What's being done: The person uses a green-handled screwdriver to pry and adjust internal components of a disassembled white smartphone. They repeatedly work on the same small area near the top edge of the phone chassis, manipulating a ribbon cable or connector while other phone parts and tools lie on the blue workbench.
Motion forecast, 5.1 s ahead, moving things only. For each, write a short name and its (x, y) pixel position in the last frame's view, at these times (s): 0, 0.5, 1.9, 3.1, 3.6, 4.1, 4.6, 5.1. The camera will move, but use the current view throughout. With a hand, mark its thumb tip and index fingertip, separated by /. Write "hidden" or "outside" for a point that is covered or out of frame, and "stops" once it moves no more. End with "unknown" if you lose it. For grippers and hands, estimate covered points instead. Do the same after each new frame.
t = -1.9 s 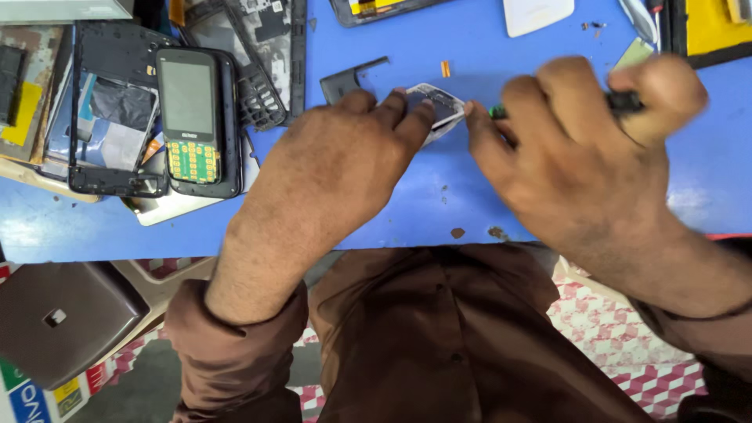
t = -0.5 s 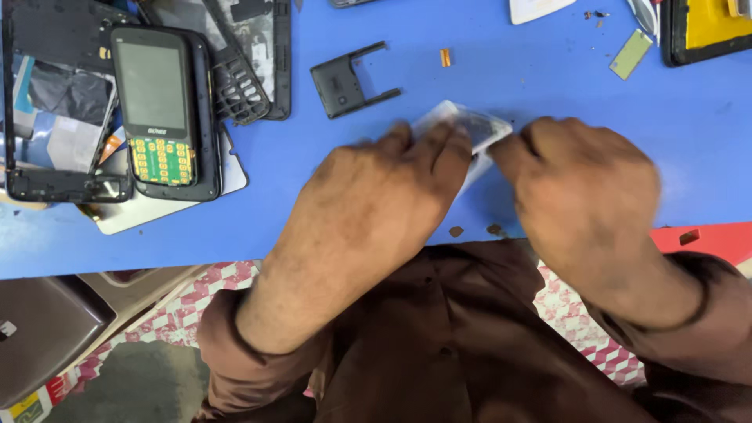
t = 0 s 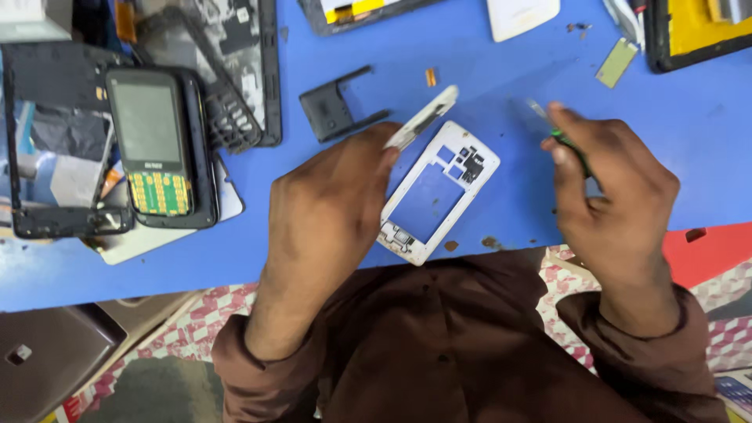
green and black screwdriver: (578, 153) (704, 171) (548, 191) (547, 168) (563, 142) (505, 128) stops
opened white smartphone body: (409, 129) (399, 144) (392, 147) (393, 146) (389, 145) (397, 146) (403, 145) (405, 142)
left hand: (392, 150)/(393, 129) (366, 150)/(380, 135) (366, 162)/(363, 129) (366, 160)/(362, 124) (365, 160)/(361, 126) (372, 163)/(370, 127) (378, 161)/(376, 128) (380, 158)/(380, 122)
right hand: (558, 142)/(558, 108) (705, 179)/(690, 151) (507, 190)/(513, 164) (518, 165)/(531, 115) (554, 169)/(551, 83) (569, 160)/(551, 99) (578, 170)/(586, 119) (554, 178)/(572, 125)

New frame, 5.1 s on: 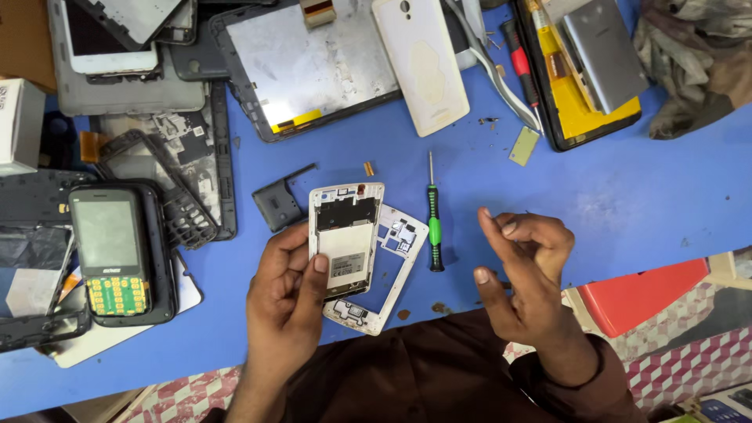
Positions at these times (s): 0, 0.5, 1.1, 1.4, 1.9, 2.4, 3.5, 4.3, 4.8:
green and black screwdriver: (434, 215) (434, 215) (424, 219) (431, 217) (447, 265) (384, 302) (530, 181) (541, 233) (599, 241)
opened white smartphone body: (344, 240) (335, 243) (331, 247) (307, 240) (227, 276) (233, 278) (275, 285) (306, 257) (354, 287)
white plastic phone midframe: (378, 269) (378, 269) (378, 269) (378, 269) (378, 269) (338, 280) (343, 287) (273, 240) (285, 250)
black U-shaped plastic cover: (284, 201) (284, 201) (284, 201) (284, 201) (284, 201) (284, 201) (471, 150) (487, 191) (554, 185)
left hand: (322, 259)/(320, 224) (308, 256)/(307, 222) (306, 264)/(306, 225) (278, 260)/(274, 237) (193, 297)/(178, 271) (206, 303)/(189, 275) (249, 312)/(237, 284) (278, 274)/(265, 240) (335, 294)/(311, 267)
right hand: (477, 261)/(484, 217) (494, 249)/(492, 249) (410, 246)/(423, 199) (438, 235)/(434, 187) (416, 295)/(423, 240) (371, 293)/(352, 277) (525, 187)/(514, 170) (550, 227)/(532, 204) (585, 222)/(592, 207)

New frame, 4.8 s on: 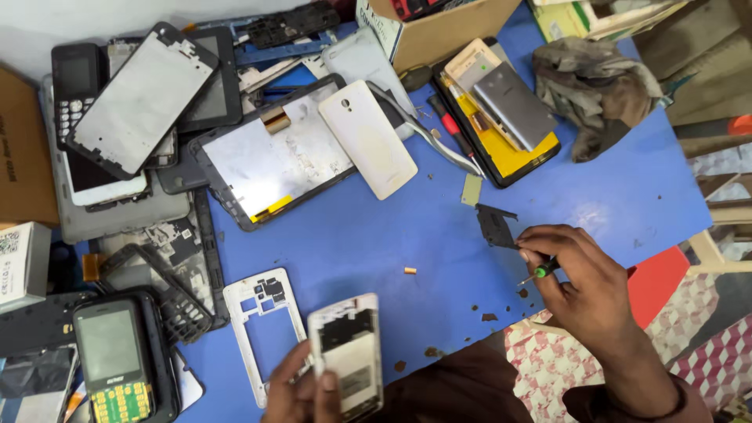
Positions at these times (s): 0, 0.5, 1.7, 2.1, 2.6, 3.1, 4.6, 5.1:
green and black screwdriver: (545, 269) (509, 268) (555, 321) (663, 313) (480, 307) (734, 285) (503, 261) (468, 293)
opened white smartphone body: (348, 358) (332, 345) (320, 347) (317, 352) (325, 357) (336, 358) (392, 303) (392, 319)
black U-shaped plastic cover: (498, 227) (476, 241) stops
left hand: (330, 370)/(305, 347) (318, 367)/(279, 332) (295, 366)/(258, 336) (294, 362)/(257, 335) (302, 372)/(267, 339) (317, 371)/(277, 330) (418, 353)/(374, 322) (415, 353)/(372, 318)
right hand: (526, 255)/(526, 241) (500, 265)/(499, 245) (538, 332)/(535, 308) (642, 297)/(653, 284) (478, 307)/(469, 292) (701, 255)/(696, 241) (471, 270)/(463, 250) (506, 305)/(434, 275)

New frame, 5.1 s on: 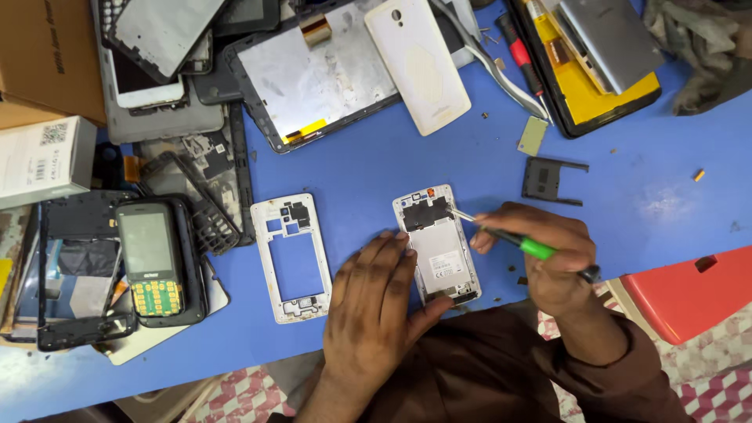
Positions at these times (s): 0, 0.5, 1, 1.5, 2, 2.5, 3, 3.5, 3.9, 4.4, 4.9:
green and black screwdriver: (524, 242) (531, 240) (539, 231) (519, 239) (520, 215) (535, 218) (503, 146) (545, 128) (560, 126) (528, 133) (499, 141)
left hand: (448, 297)/(408, 252) (429, 282)/(394, 241) (423, 277)/(392, 242) (423, 279)/(395, 246) (431, 287)/(398, 250) (447, 338)/(409, 251) (414, 307)/(402, 228) (396, 232)/(377, 216) (394, 202)/(366, 192) (393, 205)/(365, 197) (402, 217)/(367, 206)
right hand: (572, 261)/(485, 218) (492, 227)/(500, 212) (501, 228)/(500, 215) (479, 236)/(488, 223) (499, 231)/(574, 166) (515, 218)/(595, 177) (497, 161)/(564, 77) (570, 125)/(619, 61) (583, 123)/(565, 112) (542, 120)/(524, 127) (479, 149)/(482, 137)

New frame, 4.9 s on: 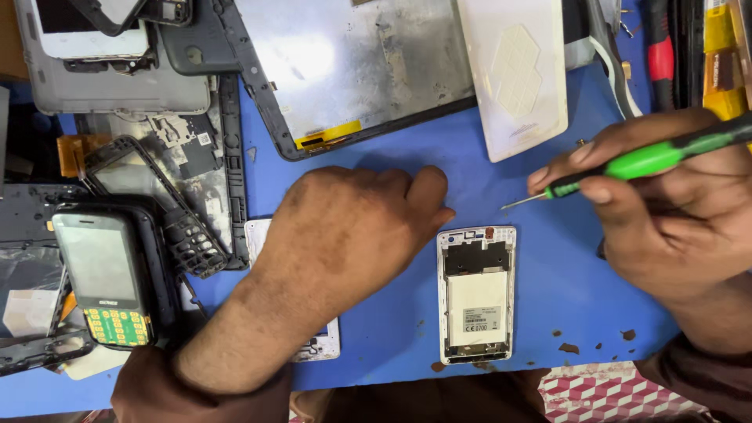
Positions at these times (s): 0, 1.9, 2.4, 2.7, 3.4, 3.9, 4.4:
green and black screwdriver: (629, 167) (675, 130) (727, 118) outside (662, 331) (668, 309) (672, 302)
opened white smartphone body: (477, 294) (509, 314) (527, 276) (514, 266) (522, 241) (528, 230) (525, 234)
left hand: (443, 225)/(402, 208) (477, 283)/(442, 260) (493, 326)/(507, 238) (483, 315)/(490, 232) (512, 295)/(542, 233) (506, 272)/(538, 244) (506, 274)/(536, 246)
right hand: (594, 170)/(599, 151) outside outside outside (629, 325)/outside (638, 303)/outside (647, 299)/outside

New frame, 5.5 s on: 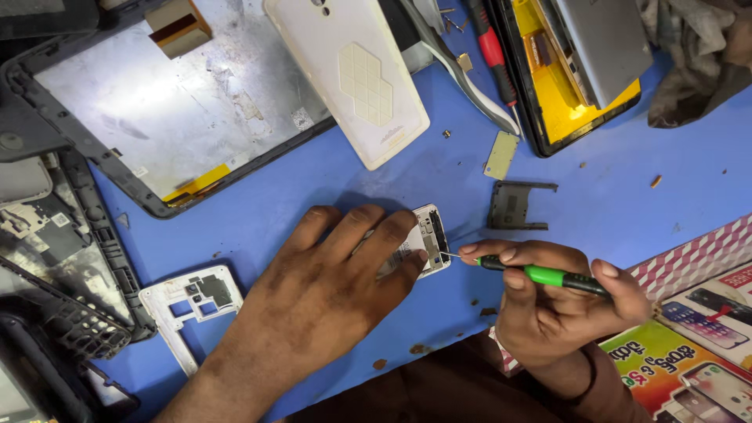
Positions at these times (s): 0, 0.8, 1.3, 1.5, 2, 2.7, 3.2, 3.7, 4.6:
green and black screwdriver: (532, 273) (529, 267) (564, 263) (589, 269) (596, 287) (521, 294) (498, 309) (498, 303) (508, 305)
left hand: (390, 289)/(407, 256) (391, 288)/(408, 258) (393, 286)/(408, 256) (392, 285)/(408, 253) (389, 288)/(412, 258) (393, 284)/(404, 258) (392, 290)/(404, 263) (392, 289)/(395, 269) (393, 289)/(397, 268)
right hand: (518, 266)/(595, 262) (513, 261)/(593, 249) (565, 262)/(652, 240) (588, 267)/(687, 259) (584, 290)/(703, 295) (496, 294)/(571, 295) (542, 340)/(467, 279) (535, 325)/(467, 270) (532, 314)/(480, 278)

